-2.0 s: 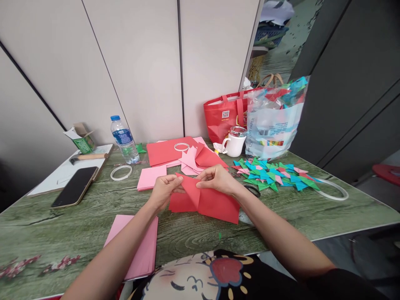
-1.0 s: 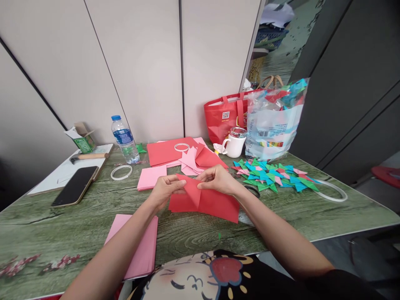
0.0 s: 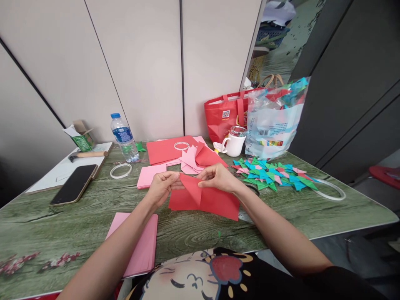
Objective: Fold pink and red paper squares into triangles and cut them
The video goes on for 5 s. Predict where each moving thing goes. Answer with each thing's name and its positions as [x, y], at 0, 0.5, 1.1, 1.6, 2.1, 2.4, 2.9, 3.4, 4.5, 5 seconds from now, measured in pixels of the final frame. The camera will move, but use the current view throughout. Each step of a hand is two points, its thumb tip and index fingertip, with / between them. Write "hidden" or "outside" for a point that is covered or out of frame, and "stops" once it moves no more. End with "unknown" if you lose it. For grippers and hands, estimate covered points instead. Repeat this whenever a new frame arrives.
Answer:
red paper sheet: [210, 198] [207, 197] [206, 197] [206, 197] [206, 197] [206, 197] [206, 197] [204, 195] [200, 211] [201, 198]
left hand: [180, 175]/[183, 176] [189, 183]/[191, 186] [188, 182]/[190, 185] [189, 182]/[191, 185] [189, 182]/[190, 183] [189, 181]/[189, 184] [188, 180]/[194, 190] [190, 182]/[192, 192] [195, 192]/[188, 204] [189, 183]/[189, 192]
right hand: [197, 187]/[197, 181] [195, 185]/[196, 179] [195, 186]/[194, 179] [195, 184]/[193, 180] [195, 181]/[192, 178] [196, 176]/[191, 176] [194, 180]/[196, 178] [196, 175]/[197, 172] [196, 177]/[202, 184] [205, 161]/[204, 162]

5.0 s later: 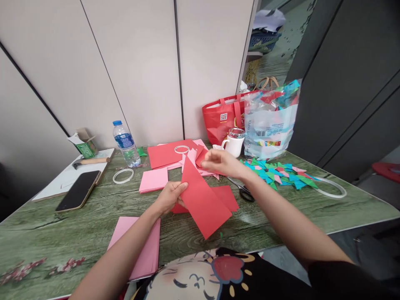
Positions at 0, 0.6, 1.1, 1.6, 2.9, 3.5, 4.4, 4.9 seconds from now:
red paper sheet: [202, 200] [195, 186] [182, 175] [176, 169] [169, 165] [170, 166] [165, 167] [164, 167]
left hand: [190, 185]/[191, 194] [184, 178]/[186, 180] [172, 171]/[173, 170] [169, 170]/[169, 169] [182, 178]/[178, 172] [184, 179]/[179, 177] [180, 176]/[175, 170] [181, 177]/[173, 170]
right hand: [204, 163]/[204, 164] [200, 172]/[194, 173] [202, 194]/[198, 185] [194, 184]/[198, 181] [186, 186]/[189, 185] [186, 187]/[188, 186] stops

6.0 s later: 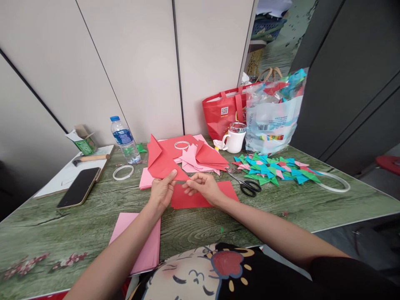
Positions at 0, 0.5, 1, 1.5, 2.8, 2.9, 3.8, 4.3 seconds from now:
red paper sheet: [162, 163] [169, 165] [169, 166] [171, 167] [179, 162] [181, 160] [180, 164] [174, 159]
left hand: [178, 172]/[171, 172] [185, 176]/[179, 174] [185, 176]/[179, 174] [185, 178]/[180, 174] [182, 180]/[181, 178] [179, 177]/[177, 175] [186, 178]/[186, 176] [182, 172]/[180, 173]
right hand: [187, 182]/[190, 184] [185, 186]/[190, 189] [185, 187]/[187, 190] [185, 187]/[192, 182] [197, 182]/[190, 172] [201, 180]/[194, 170] [200, 179]/[196, 174] [211, 165]/[209, 163]

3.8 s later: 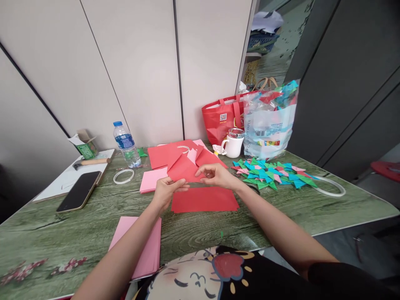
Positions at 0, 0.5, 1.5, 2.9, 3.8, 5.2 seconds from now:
red paper sheet: [181, 167] [175, 163] [207, 160] stops
red paper sheet: [204, 200] [204, 200] [203, 199] [206, 179] [200, 203] [209, 200]
left hand: [187, 181]/[187, 180] [183, 176]/[181, 177] [173, 179]/[172, 174] [181, 177]/[177, 161] [184, 185]/[180, 165] [191, 186]/[183, 174]
right hand: [200, 182]/[196, 178] [211, 169]/[209, 167] [205, 205]/[201, 188] [207, 169]/[202, 170] [193, 185]/[191, 180] [194, 188]/[195, 179]

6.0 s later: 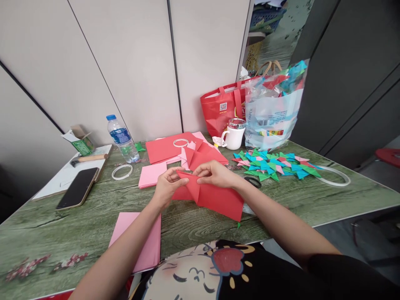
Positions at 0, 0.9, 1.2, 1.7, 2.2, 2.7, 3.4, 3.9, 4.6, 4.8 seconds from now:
left hand: [189, 181]/[185, 171] [185, 175]/[184, 169] [185, 176]/[184, 171] [183, 175]/[184, 170] [183, 175]/[184, 171] [181, 174]/[181, 172] [187, 177]/[189, 178] stops

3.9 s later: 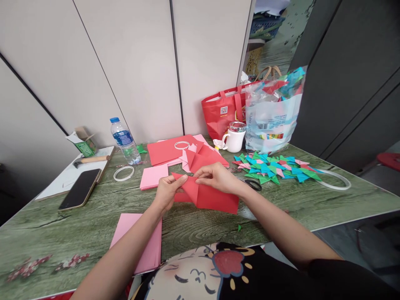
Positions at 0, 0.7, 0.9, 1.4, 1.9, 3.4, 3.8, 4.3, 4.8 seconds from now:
red paper sheet: [208, 195] [206, 196] [207, 196] [208, 193] [207, 190] [198, 215] [201, 211] [204, 200] [203, 188]
left hand: [188, 178]/[189, 180] [188, 177]/[188, 180] [188, 177]/[188, 180] [195, 182]/[199, 190] [195, 183]/[196, 189] [197, 193]/[194, 202] [197, 190]/[195, 199] [191, 187]/[186, 195] [189, 178]/[196, 184]
right hand: [196, 183]/[194, 182] [196, 181]/[193, 181] [195, 181]/[193, 181] [195, 177]/[198, 177] [198, 172]/[199, 171] [209, 169]/[213, 159] [203, 171]/[201, 162] [200, 169]/[203, 162] [203, 165]/[206, 156]

